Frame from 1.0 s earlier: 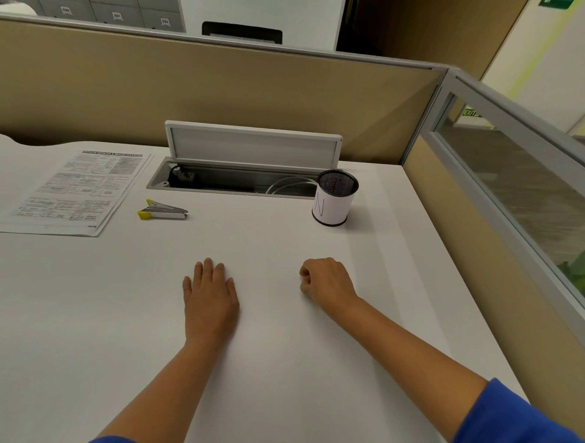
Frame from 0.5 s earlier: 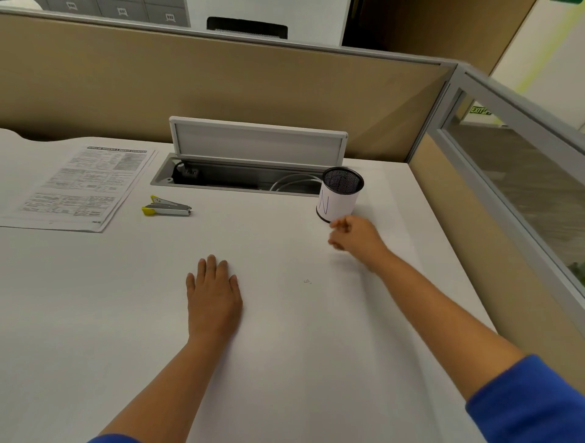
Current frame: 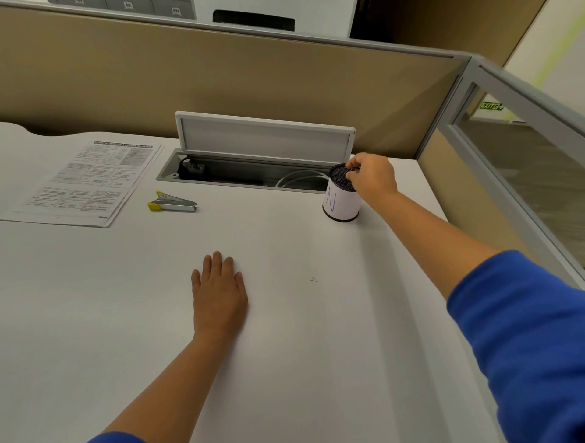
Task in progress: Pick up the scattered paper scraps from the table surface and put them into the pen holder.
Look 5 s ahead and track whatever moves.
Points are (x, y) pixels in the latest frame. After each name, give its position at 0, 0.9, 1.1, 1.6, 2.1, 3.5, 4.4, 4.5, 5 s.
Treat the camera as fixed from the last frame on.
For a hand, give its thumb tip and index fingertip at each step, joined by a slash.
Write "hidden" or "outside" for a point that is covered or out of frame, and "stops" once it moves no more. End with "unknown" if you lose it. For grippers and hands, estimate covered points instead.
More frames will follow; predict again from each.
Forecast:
right hand: (350, 172)/(349, 167) (318, 271)/(317, 275) (325, 271)/(323, 276) (320, 268)/(318, 274) (316, 272)/(309, 267) (313, 281)/(316, 274) (331, 278)/(329, 281) (331, 271)/(328, 278) (315, 282)/(316, 275)

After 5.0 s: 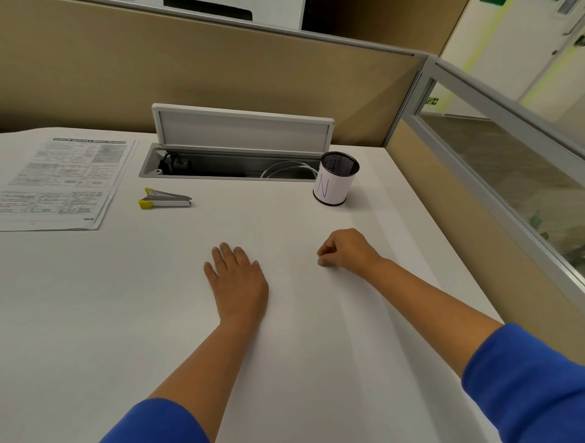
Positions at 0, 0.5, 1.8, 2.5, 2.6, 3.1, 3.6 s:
tiny paper scrap: hidden hidden hidden (334, 189) (337, 167) hidden hidden
right hand: (321, 261)/(319, 255) (325, 250)/(321, 255) (331, 244)/(330, 253) (340, 191)/(336, 190) (340, 169)/(335, 169) (342, 156)/(340, 155) (335, 158)/(335, 160)

